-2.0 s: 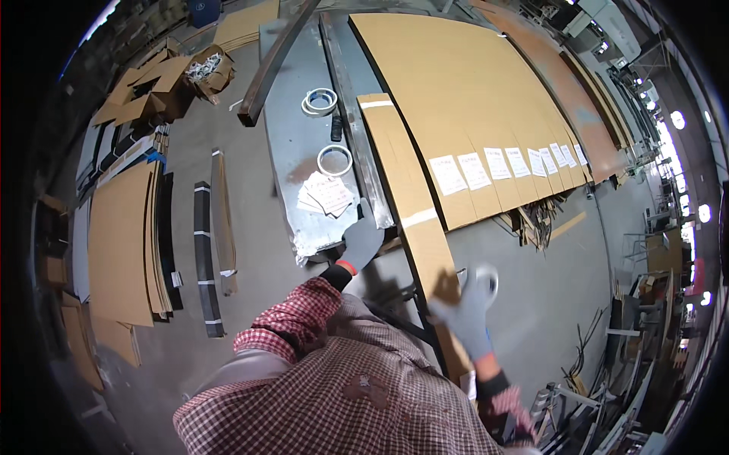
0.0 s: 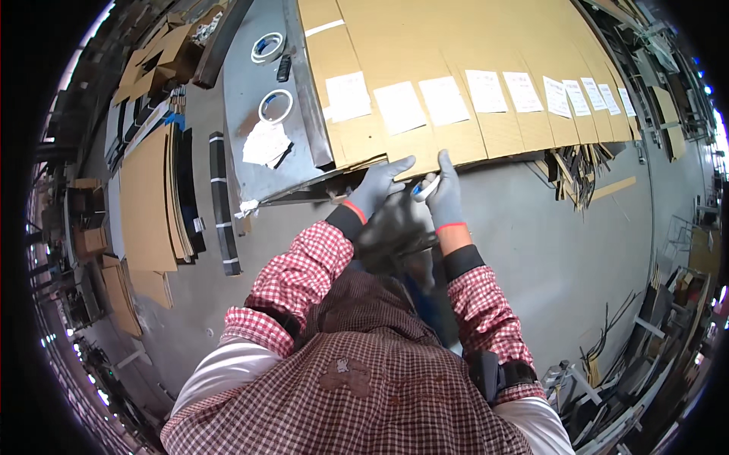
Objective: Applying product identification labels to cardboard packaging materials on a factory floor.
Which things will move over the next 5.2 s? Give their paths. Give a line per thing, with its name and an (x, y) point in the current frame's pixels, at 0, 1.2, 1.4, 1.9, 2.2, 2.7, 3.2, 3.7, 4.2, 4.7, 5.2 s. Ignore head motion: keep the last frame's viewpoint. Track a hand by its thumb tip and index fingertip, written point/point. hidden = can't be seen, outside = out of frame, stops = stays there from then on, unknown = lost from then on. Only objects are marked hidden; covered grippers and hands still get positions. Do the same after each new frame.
white tape roll: (427, 189) (477, 259) (453, 261) (417, 240) (402, 231) (465, 224) (490, 208) (478, 218) (447, 233) (412, 248) (472, 219)
labeled bundle of cardboard strips: (385, 63) (387, 130) (369, 146) (369, 146) (375, 149) (395, 129) (399, 129) (421, 162) (436, 190) (428, 198) (427, 187)
left hand: (408, 159)/(410, 161) (442, 279)/(428, 276) (422, 284)/(416, 257) (414, 239)/(418, 233) (411, 235)/(417, 225) (446, 237)/(448, 218) (440, 214)/(428, 193) (426, 239)/(399, 205) (417, 253)/(413, 252) (411, 248)/(419, 237) (453, 248)/(456, 222)
right hand: (444, 152)/(433, 162) (472, 258)/(468, 250) (459, 275)/(435, 251) (450, 220)/(445, 213) (414, 254)/(450, 209) (444, 245)/(449, 226) (486, 211)/(487, 210) (476, 229)/(470, 220) (449, 227)/(447, 222) (419, 256)/(453, 219) (470, 227)/(475, 224)

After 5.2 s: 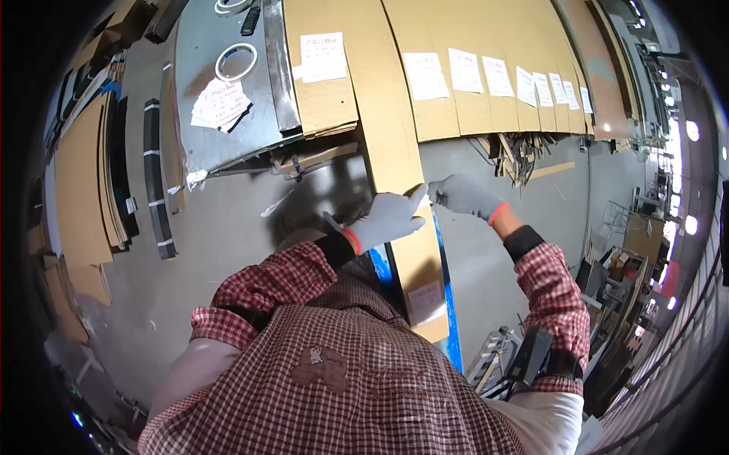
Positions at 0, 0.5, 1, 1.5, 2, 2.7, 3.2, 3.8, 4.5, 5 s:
white tape roll: (436, 193) (444, 235) (413, 250) (367, 211) (441, 210) (443, 179) (439, 196) (439, 204) (439, 214) (435, 196)
labeled bundle of cardboard strips: (393, 159) (406, 204) (402, 211) (402, 211) (402, 211) (404, 205) (421, 273) (421, 275) (423, 283) (422, 275)
left hand: (419, 221)/(420, 195) (387, 234)/(368, 198) (369, 253)/(369, 218) (373, 219)/(370, 220) (423, 212)/(425, 204) (399, 183)/(388, 163) (402, 231)/(371, 198) (375, 220)/(376, 214) (414, 230)/(419, 217) (425, 223)/(426, 195)
right hand: (435, 201)/(438, 198) (435, 222)/(434, 222) (425, 248)/(407, 233) (422, 191)/(432, 173) (432, 222)/(445, 198) (442, 183)/(437, 176) (441, 198)/(437, 195) (419, 200)/(417, 200) (398, 221)/(426, 193) (439, 198)/(440, 195)

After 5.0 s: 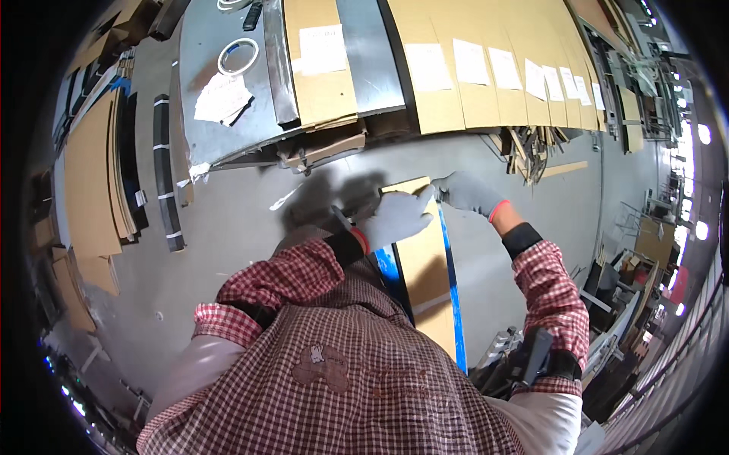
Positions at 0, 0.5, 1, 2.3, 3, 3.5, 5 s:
white tape roll: (441, 190) (434, 185) hidden (489, 188) (457, 167) (474, 183) (394, 194)
labeled bundle of cardboard strips: (425, 271) (424, 271) (393, 12) (312, 4) stops
labeled bundle of cardboard strips: (423, 51) (423, 51) (423, 51) (423, 51) (426, 22) (434, 62) (436, 81)
left hand: (430, 218)/(431, 189) (390, 190)/(386, 180) outside (295, 136)/(291, 126) (421, 109)/(422, 110) (440, 175)/(444, 176) (406, 201)/(414, 190)
right hand: (445, 193)/(446, 190) (433, 188)/(441, 186) (425, 295)/(427, 250) (477, 183)/(477, 182) (464, 137)/(457, 147) (465, 179)/(460, 174) (428, 214)/(466, 179)

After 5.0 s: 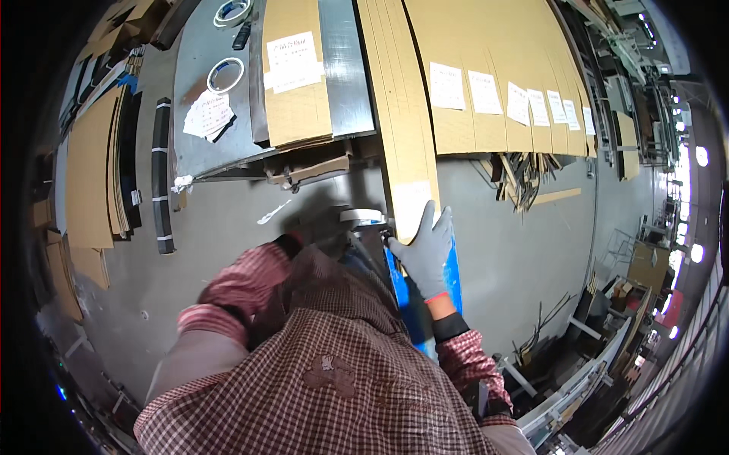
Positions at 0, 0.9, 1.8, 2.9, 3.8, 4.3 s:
white tape roll: (362, 217) (465, 197) (451, 225) (427, 225) hidden hidden
labeled bundle of cardboard strips: (401, 102) (399, 112) (409, 180) (403, 180) (404, 213) (426, 224)
left hand: (372, 225)/(383, 214) (420, 193)/(417, 175) (377, 241)/(382, 223) (420, 220)/(422, 207) (401, 203)/(392, 171) (392, 260)/(397, 222)
right hand: (395, 238)/(435, 203) (461, 197)/(462, 195) (445, 229)/(438, 221) (436, 224)/(441, 216) (434, 230)/(435, 229) (421, 249)/(413, 239)

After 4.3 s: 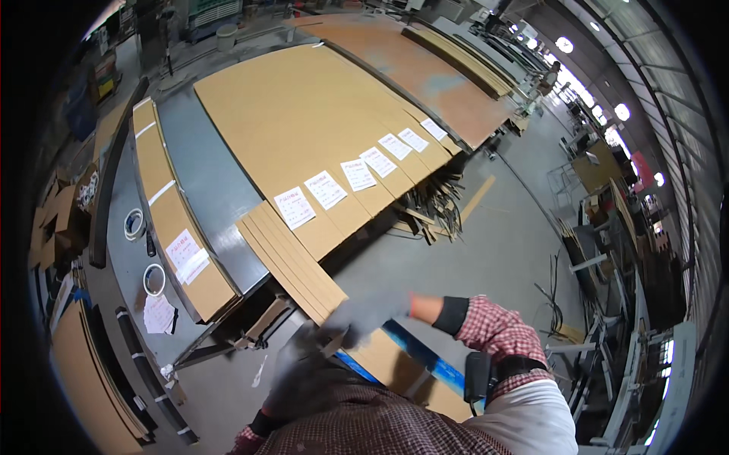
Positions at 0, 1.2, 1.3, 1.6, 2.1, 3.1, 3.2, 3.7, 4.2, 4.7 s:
white tape roll: hidden (353, 305) (354, 297) (373, 275) (372, 291) (318, 331) (313, 331) (354, 303) (395, 266) (394, 265)
labeled bundle of cardboard strips: (342, 316) (351, 314) (347, 314) (334, 305) (385, 347) (376, 354) (376, 354) (403, 364) (382, 354) (346, 328)
left hand: (329, 355)/(319, 327) (360, 315)/(350, 298) (364, 317)/(352, 294) (340, 293)/(325, 282) (350, 331)/(324, 324) (330, 326)/(333, 319) (323, 328)/(326, 322) (353, 322)/(345, 309) (335, 315)/(330, 305) (269, 259)/(281, 258)
right hand: (349, 336)/(340, 332) (352, 310)/(349, 303) (354, 304)/(348, 302) (370, 278)/(371, 276) (379, 297)/(375, 294) (338, 335)/(344, 296) (335, 339)/(342, 299) (350, 323)/(349, 311) (390, 270)/(391, 268) (388, 265)/(388, 264)

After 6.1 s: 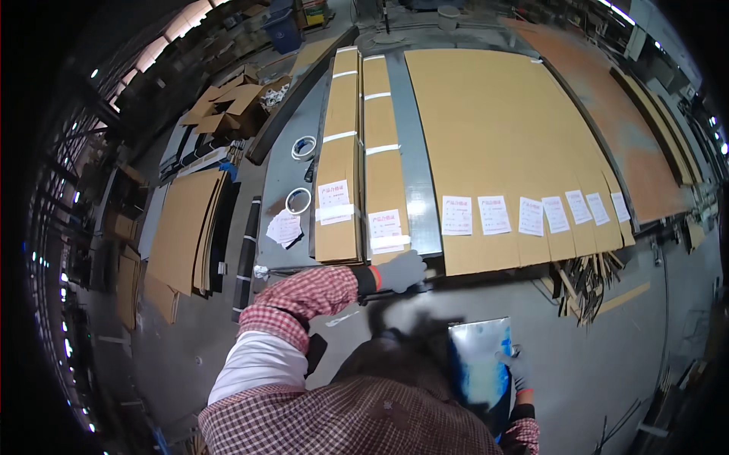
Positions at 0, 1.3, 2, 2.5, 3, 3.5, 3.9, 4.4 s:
white tape roll: (514, 353) (476, 287) (500, 326) (464, 321) (436, 316) (493, 317) (511, 302) (506, 351)
labeled bundle of cardboard strips: (443, 136) (448, 178) (459, 229) (468, 250) (464, 229) (463, 238) (463, 240) (469, 265)
left hand: (406, 282)/(412, 277) (459, 251)/(468, 254) (459, 344)/(448, 332) (446, 325)/(449, 320) (438, 330)/(442, 322) (484, 328)/(481, 317) (487, 329)/(492, 316) (464, 344)/(453, 322)
right hand: (497, 353)/(505, 349) (492, 258)/(481, 264) (493, 339)/(488, 329) (482, 314)/(480, 308) (457, 338)/(488, 306) (478, 329)/(485, 322) (508, 307)/(510, 306) (505, 350)/(504, 350)

